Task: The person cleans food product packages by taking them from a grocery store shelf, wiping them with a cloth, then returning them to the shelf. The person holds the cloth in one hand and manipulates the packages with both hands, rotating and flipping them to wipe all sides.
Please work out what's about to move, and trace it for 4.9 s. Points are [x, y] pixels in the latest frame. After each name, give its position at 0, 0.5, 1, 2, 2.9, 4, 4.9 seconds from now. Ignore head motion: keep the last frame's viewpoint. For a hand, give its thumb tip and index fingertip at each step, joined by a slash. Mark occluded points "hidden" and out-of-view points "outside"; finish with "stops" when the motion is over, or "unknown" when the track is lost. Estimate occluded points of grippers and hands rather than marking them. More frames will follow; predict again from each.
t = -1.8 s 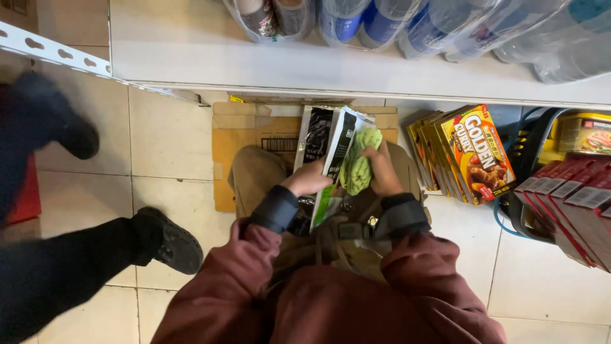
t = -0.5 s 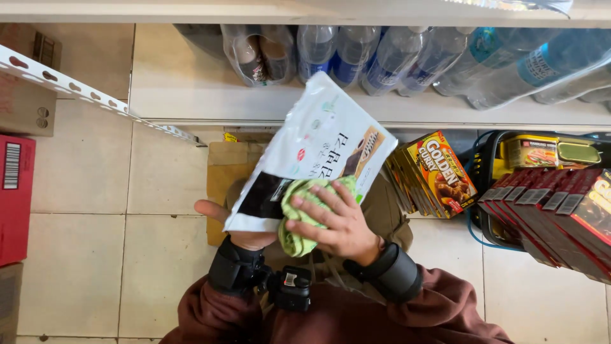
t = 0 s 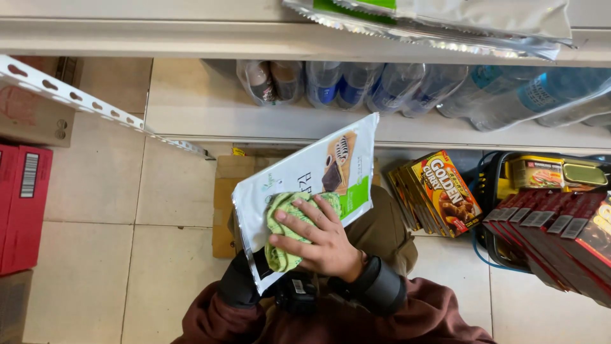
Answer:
green cleaning cloth: [291, 227] [301, 190] [318, 172] [463, 259] [350, 283] [343, 266] [596, 219]
white seaweed packet: [305, 196] [285, 199] [277, 208] [338, 211] [337, 247] [305, 259] [418, 210]
left hand: [226, 221]/[260, 195] [252, 226]/[257, 214] [263, 220]/[271, 206] [217, 197]/[254, 192] [307, 275]/[333, 240] [271, 307]/[308, 258] [307, 255]/[297, 232]
right hand: [289, 252]/[273, 237] [293, 214]/[291, 188] [306, 196]/[310, 169] [436, 242]/[481, 220] [360, 293]/[344, 277] [333, 283]/[334, 251] [521, 233]/[547, 169]

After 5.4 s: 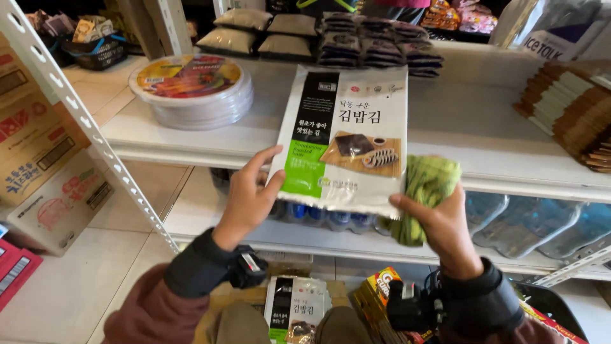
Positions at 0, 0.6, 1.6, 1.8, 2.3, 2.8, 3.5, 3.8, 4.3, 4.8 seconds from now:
green cleaning cloth: [426, 194] [413, 160] [333, 300] [328, 327] [331, 343] [328, 329] [302, 320] outside outside [263, 328]
white seaweed packet: [296, 311] [296, 311] [292, 330] [300, 337] [306, 340] [294, 336] [284, 324] [277, 309] [273, 335] outside
left hand: [281, 173]/[280, 149] [297, 139]/[294, 128] [273, 306]/[275, 307] [277, 343]/[270, 343] outside outside [213, 323]/[275, 301] [219, 316]/[263, 307] [210, 328]/[259, 329] outside/[263, 332]
right hand: [393, 199]/[413, 166] [390, 160]/[413, 137] [325, 293]/[332, 278] [324, 314]/[320, 313] [327, 329]/[325, 329] [323, 320]/[322, 314] [305, 336]/[300, 302] outside outside outside/[244, 326]

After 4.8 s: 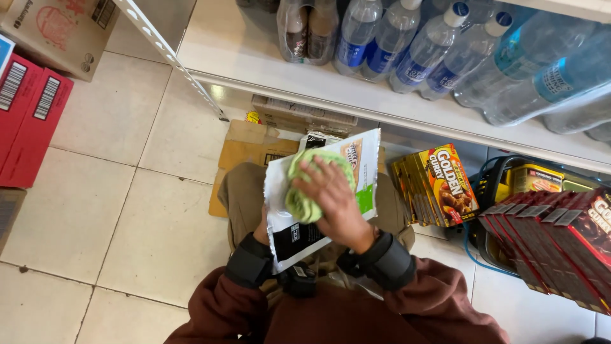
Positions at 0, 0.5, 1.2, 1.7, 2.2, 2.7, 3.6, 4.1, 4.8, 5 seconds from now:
green cleaning cloth: [313, 183] [323, 181] [333, 166] [393, 181] [366, 246] [333, 227] [355, 185] [361, 182] [360, 221] [390, 222]
white seaweed packet: [321, 199] [320, 190] [289, 191] [304, 191] [329, 176] [345, 176] [341, 192] [345, 186] [332, 193] [335, 166]
left hand: [279, 189]/[305, 182] [291, 198]/[303, 191] [270, 201]/[295, 194] [254, 182]/[293, 178] [288, 160]/[315, 156] [312, 205]/[333, 204] [307, 200]/[327, 197] [325, 199]/[342, 187] [343, 197]/[308, 142] [337, 184]/[278, 123]
right hand: [315, 201]/[294, 180] [318, 200]/[308, 177] [321, 186]/[325, 158] [380, 174]/[390, 155] [370, 255]/[363, 230] [341, 237]/[327, 213] [351, 202]/[340, 173] [349, 193]/[352, 166] [339, 232]/[348, 178] [373, 214]/[368, 180]

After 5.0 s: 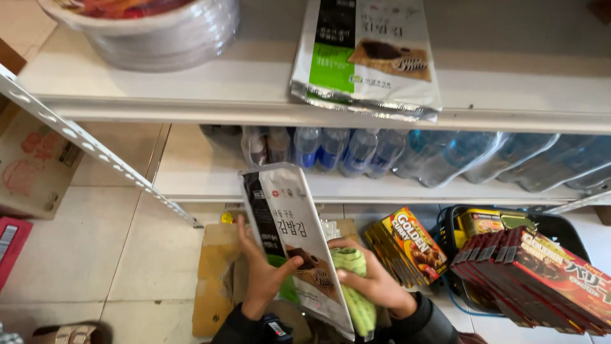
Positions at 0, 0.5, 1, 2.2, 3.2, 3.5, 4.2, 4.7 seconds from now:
green cleaning cloth: [354, 285] [456, 232] [473, 98] [396, 279] [330, 285] [332, 285] [355, 254] [301, 294]
white seaweed packet: [296, 244] [370, 165] [380, 59] hidden hidden hidden hidden hidden
white seaweed packet: [330, 230] [330, 230] [330, 230] [330, 230] [297, 263] [299, 266] [307, 258] [318, 256]
left hand: [302, 260]/[240, 216] [291, 233]/[263, 184] [308, 96]/[302, 75] [292, 232]/[288, 235] [282, 287]/[267, 282] [285, 293]/[276, 287] [303, 295]/[315, 280] [285, 271]/[300, 258]
right hand: [337, 281]/[327, 250] [417, 224]/[441, 196] [461, 76]/[480, 35] [389, 284]/[375, 245] [326, 271]/[323, 272] [328, 271]/[326, 272] [360, 265]/[370, 235] [310, 308]/[284, 300]

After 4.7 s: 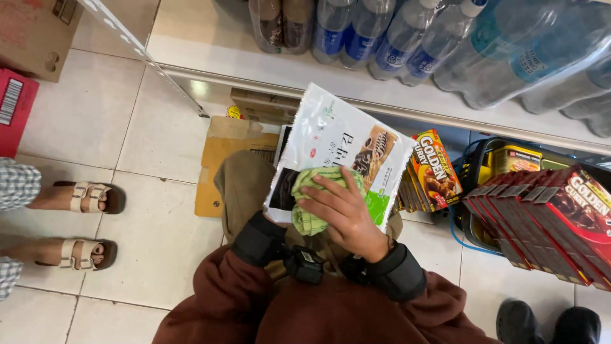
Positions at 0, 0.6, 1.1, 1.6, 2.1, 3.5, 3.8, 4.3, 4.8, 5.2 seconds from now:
green cleaning cloth: [320, 198] [309, 184] [335, 159] [319, 160] [321, 185] [334, 165] [321, 180] [342, 158] [332, 194] [436, 175]
white seaweed packet: [342, 162] [326, 178] [307, 184] [301, 174] [286, 173] [334, 161] [325, 154] [328, 169] [282, 131] [318, 129]
left hand: [301, 176]/[318, 165] [301, 176]/[318, 165] [294, 176]/[309, 166] [269, 191]/[285, 178] [292, 163]/[304, 151] [307, 179]/[334, 172] [301, 173]/[328, 161] [306, 176]/[332, 171] [282, 166]/[302, 145] [300, 170]/[303, 156]
right hand: [326, 213]/[301, 201] [323, 204]/[304, 177] [336, 178]/[332, 150] [324, 183]/[309, 156] [315, 223]/[306, 178] [332, 193]/[321, 161] [322, 208]/[311, 177] [336, 180]/[337, 151] [329, 210]/[336, 183] [395, 187]/[430, 156]

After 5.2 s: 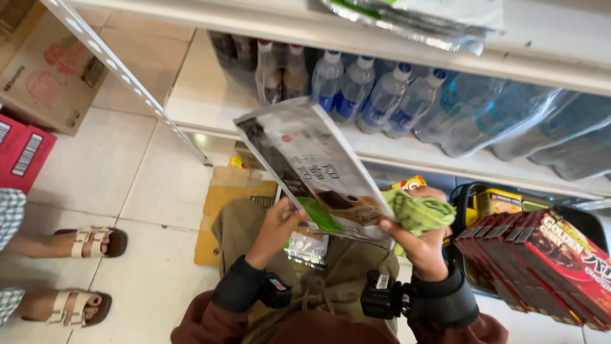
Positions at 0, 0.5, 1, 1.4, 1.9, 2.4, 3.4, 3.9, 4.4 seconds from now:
green cleaning cloth: [418, 213] [526, 160] outside outside [560, 28] [590, 47] [335, 221] [340, 238] [350, 234]
white seaweed packet: [315, 172] [466, 26] outside outside outside outside stops
white seaweed packet: [307, 244] [307, 244] [307, 244] [307, 244] [307, 244] [307, 244] [307, 244] [277, 177] [279, 183]
left hand: [299, 209]/[302, 197] [304, 129]/[289, 133] outside outside outside [336, 9]/outside [271, 221]/[269, 220] [289, 238]/[283, 234] [288, 232]/[295, 231]
right hand: [384, 224]/[412, 196] [475, 157]/[540, 119] outside outside outside [591, 33]/outside [337, 207]/[328, 208] [339, 225]/[331, 226] [346, 225]/[337, 230]

